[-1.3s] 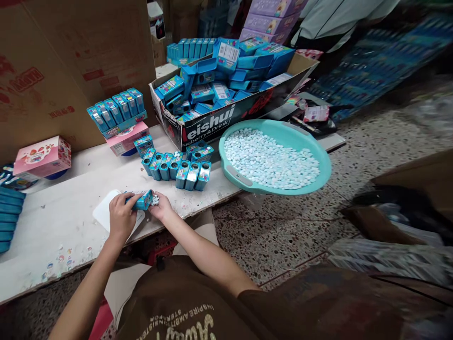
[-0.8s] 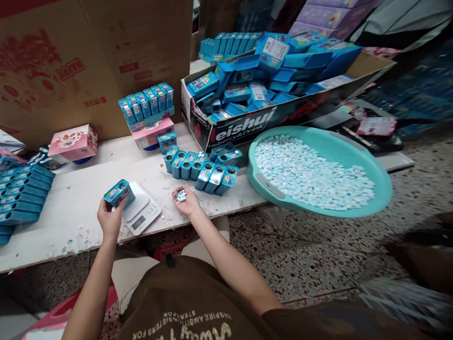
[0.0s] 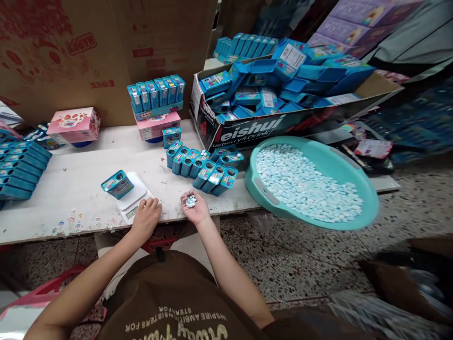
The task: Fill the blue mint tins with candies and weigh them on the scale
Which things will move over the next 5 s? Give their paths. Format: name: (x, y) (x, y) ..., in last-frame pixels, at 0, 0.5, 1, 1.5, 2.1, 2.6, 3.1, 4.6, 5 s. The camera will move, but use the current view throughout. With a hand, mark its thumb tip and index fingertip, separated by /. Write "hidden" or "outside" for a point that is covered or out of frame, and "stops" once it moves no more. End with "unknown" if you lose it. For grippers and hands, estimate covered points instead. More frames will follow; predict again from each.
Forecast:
blue mint tin: (118, 185) (118, 185) (118, 185) (118, 185) (118, 185) (164, 189) (172, 184) (116, 187) (87, 198)
handful of pale blue candies: (191, 201) (191, 205) (192, 208) (192, 206) (188, 197) (181, 194) (181, 191) (181, 195) (182, 195)
left hand: (158, 210)/(159, 208) (161, 211)/(159, 213) (169, 203)/(168, 204) (176, 202)/(174, 201) (120, 193)/(91, 189) (155, 191)/(167, 182) (166, 187)/(178, 183) (116, 193)/(100, 182) (98, 200)/(88, 198)
right hand: (190, 191)/(193, 193) (189, 195)/(193, 197) (189, 197)/(193, 200) (190, 196)/(192, 197) (188, 189)/(189, 188) (180, 185)/(178, 183) (178, 181)/(176, 178) (181, 185)/(179, 184) (181, 185)/(182, 188)

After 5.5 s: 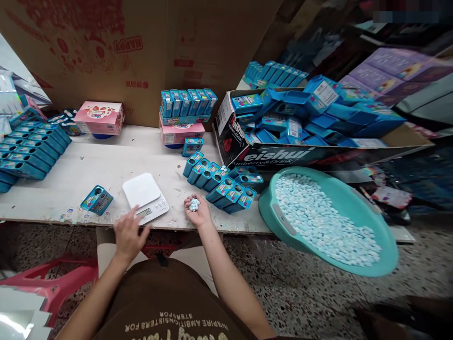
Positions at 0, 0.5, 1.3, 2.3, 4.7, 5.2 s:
handful of pale blue candies: (194, 204) (195, 205) (196, 206) (195, 206) (196, 206) (227, 204)
left hand: (146, 225)/(141, 217) (161, 218)/(162, 217) (166, 226)/(162, 226) (99, 229)/(91, 228) unknown
right hand: (194, 194)/(196, 197) (194, 194)/(197, 197) (195, 194)/(197, 198) (195, 197)/(196, 199) (198, 196)/(199, 198) (228, 190)/(233, 194)

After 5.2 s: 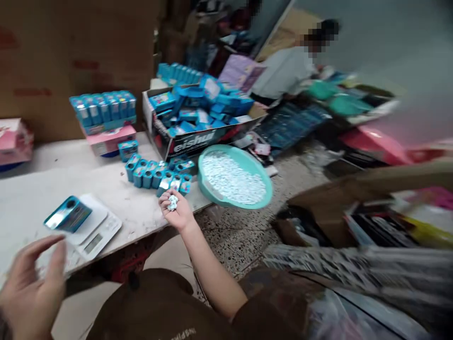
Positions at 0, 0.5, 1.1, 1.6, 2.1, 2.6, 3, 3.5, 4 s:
blue mint tin: (69, 215) (69, 215) (120, 219) (133, 212) (128, 215) (124, 213) (104, 220) (69, 218) (65, 216)
handful of pale blue candies: hidden hidden hidden (145, 209) (146, 209) (147, 208) (231, 170) hidden hidden
right hand: (170, 188)/(174, 192) (242, 160)/(235, 162) (148, 201)/(139, 201) (141, 199)/(139, 199) unknown

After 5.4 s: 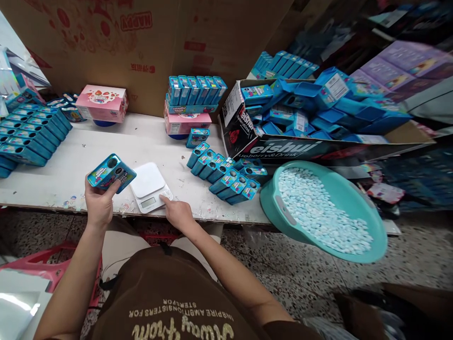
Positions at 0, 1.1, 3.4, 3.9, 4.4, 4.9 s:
blue mint tin: (111, 175) (123, 171) (141, 169) stops
handful of pale blue candies: hidden hidden hidden hidden (335, 199) (349, 198)
left hand: (120, 182)/(103, 174) (133, 178)/(116, 170) unknown
right hand: (168, 206)/(162, 195) (179, 198)/(177, 194) (307, 190)/(311, 188) (296, 189)/(298, 199) (336, 178)/(333, 195) (358, 179)/(367, 193)

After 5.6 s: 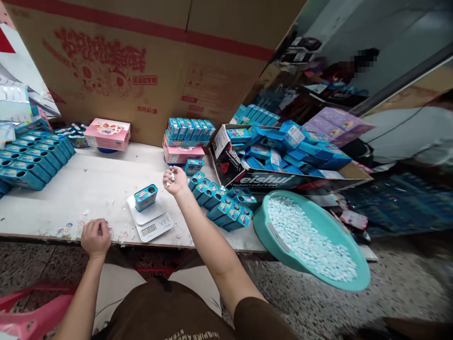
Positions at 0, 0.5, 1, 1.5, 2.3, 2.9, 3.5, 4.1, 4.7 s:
handful of pale blue candies: (171, 177) (157, 175) (155, 177) (157, 174) hidden hidden hidden hidden (192, 248)
left hand: (105, 223)/(106, 222) (106, 225)/(107, 224) (105, 224)/(106, 223) (105, 223)/(106, 222) (106, 221)/(108, 221) (128, 198)/(127, 195) (144, 188)/(150, 186) (148, 189)/(147, 191) (186, 255)/(191, 251)
right hand: (171, 168)/(173, 169) (157, 165)/(157, 170) (154, 166)/(155, 170) (157, 164)/(158, 168) (200, 210)/(198, 219) (197, 212)/(193, 222) (198, 211)/(194, 221) (198, 214)/(194, 223) (191, 237)/(192, 244)

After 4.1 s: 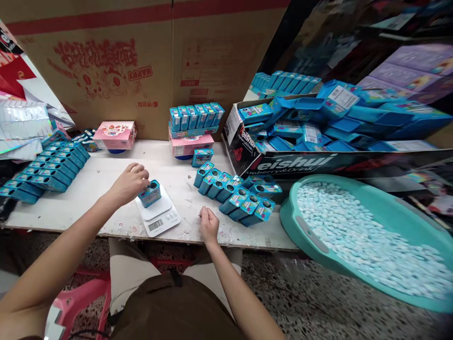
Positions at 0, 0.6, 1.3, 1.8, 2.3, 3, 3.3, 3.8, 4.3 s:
blue mint tin: (149, 194) (149, 194) (149, 194) (149, 194) (178, 211) (175, 201) (162, 199) (175, 210) (174, 214)
handful of pale blue candies: hidden (196, 244) (191, 245) (201, 240) (195, 225) (197, 212) (200, 214) hidden hidden
left hand: (147, 186)/(147, 188) (182, 251)/(187, 248) (151, 252)/(155, 246) (153, 204)/(135, 188) (165, 212)/(181, 204) (180, 207)/(176, 194) (172, 206)/(161, 194) (179, 217)/(173, 204) (181, 218)/(174, 207)
right hand: (204, 208)/(201, 218) (195, 232)/(196, 240) (190, 238)/(186, 235) (203, 233)/(198, 229) (199, 218)/(197, 215) (198, 206)/(197, 202) (197, 205)/(193, 201) (187, 192)/(187, 200) (178, 201)/(176, 209)

